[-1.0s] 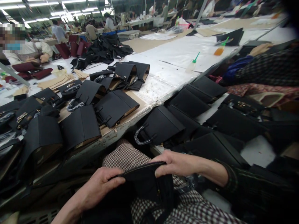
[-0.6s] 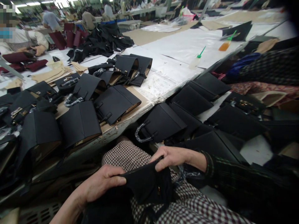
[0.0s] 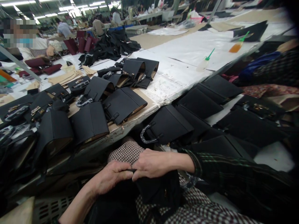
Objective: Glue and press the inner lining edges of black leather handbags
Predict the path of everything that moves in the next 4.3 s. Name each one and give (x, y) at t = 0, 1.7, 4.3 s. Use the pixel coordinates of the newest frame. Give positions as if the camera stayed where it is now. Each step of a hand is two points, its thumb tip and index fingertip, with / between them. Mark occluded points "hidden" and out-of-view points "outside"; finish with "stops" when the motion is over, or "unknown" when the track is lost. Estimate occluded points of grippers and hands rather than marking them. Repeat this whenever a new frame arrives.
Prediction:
black leather handbag with lining: (145, 195) (141, 204) hidden
left hand: (134, 174)/(130, 183) (119, 184)/(121, 184) unknown
right hand: (134, 182)/(142, 176) (135, 176)/(138, 176) (143, 155)/(137, 155)

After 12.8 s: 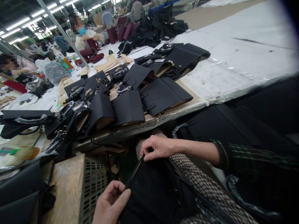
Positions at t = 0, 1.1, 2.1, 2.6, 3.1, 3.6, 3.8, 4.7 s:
black leather handbag with lining: (156, 193) (157, 197) (155, 199) (156, 204) (159, 198) (161, 186) (162, 189) (178, 190)
left hand: (129, 188)/(124, 193) (141, 177)/(132, 187) (131, 194)/(128, 185) (127, 199)/(126, 204) (131, 186)/(123, 199) (154, 164)/(154, 152) (162, 162)/(163, 152) (163, 173)/(164, 167)
right hand: (146, 161)/(150, 158) (148, 164)/(151, 163) (146, 161)/(141, 161) (147, 163)/(143, 163) (149, 167)/(144, 161) (182, 177)/(169, 145) (195, 197)/(181, 158) (190, 167)/(185, 167)

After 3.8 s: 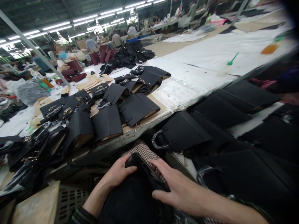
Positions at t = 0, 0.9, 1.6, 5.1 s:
black leather handbag with lining: (135, 196) (149, 193) (154, 202) (139, 205)
left hand: (136, 170)/(138, 159) (134, 180)/(139, 174) (139, 178)/(139, 182) unknown
right hand: (160, 194)/(149, 162) (157, 168)/(156, 170) (140, 181)/(148, 180) (136, 178)/(132, 165)

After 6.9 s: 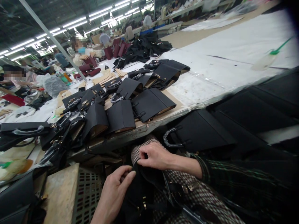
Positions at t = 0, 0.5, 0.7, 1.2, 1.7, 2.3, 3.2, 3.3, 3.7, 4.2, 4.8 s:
black leather handbag with lining: (145, 196) (146, 190) (147, 190) (148, 189) (150, 194) (164, 205) (166, 194) (166, 194) (166, 193) (171, 197) (169, 204)
left hand: (133, 171)/(134, 173) (134, 167)/(134, 173) (135, 168)/(134, 173) (140, 169)/(137, 161) (141, 157)/(139, 164) (130, 190)/(134, 185) (150, 169)/(145, 173) (150, 168)/(145, 172) (151, 167)/(145, 171) (153, 169)/(147, 171) (152, 173)/(144, 174)
right hand: (140, 160)/(144, 160) (144, 160)/(147, 161) (145, 159)/(148, 159) (147, 158)/(146, 153) (159, 177)/(152, 145) (202, 191)/(176, 159) (179, 174)/(182, 181) (178, 172)/(186, 181) (177, 169)/(177, 175) (175, 172)/(187, 176) (163, 179)/(175, 178)

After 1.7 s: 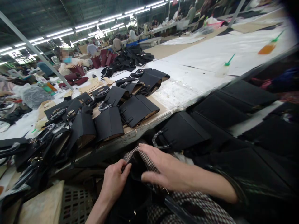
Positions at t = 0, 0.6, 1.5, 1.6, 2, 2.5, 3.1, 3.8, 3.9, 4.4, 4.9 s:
black leather handbag with lining: (138, 199) (150, 207) (153, 196) (153, 196) (153, 195) (158, 198) (156, 205) (163, 199) (164, 199) (163, 195) (166, 199)
left hand: (129, 163)/(128, 171) (119, 199)/(122, 193) (138, 174)/(133, 179) (138, 173)/(134, 177) (139, 172)/(134, 176) (141, 173)/(136, 176) (140, 177)/(132, 180) (135, 184)/(134, 174) (133, 181)/(133, 180) (137, 175)/(138, 177) (138, 171)/(135, 179)
right hand: (143, 179)/(138, 149) (179, 185)/(159, 159) (162, 174)/(167, 180) (162, 172)/(170, 179) (161, 169)/(163, 175) (159, 173)/(170, 174) (150, 182)/(159, 178) (151, 181)/(151, 177) (154, 178)/(154, 175) (143, 176)/(145, 176) (144, 175)/(148, 176)

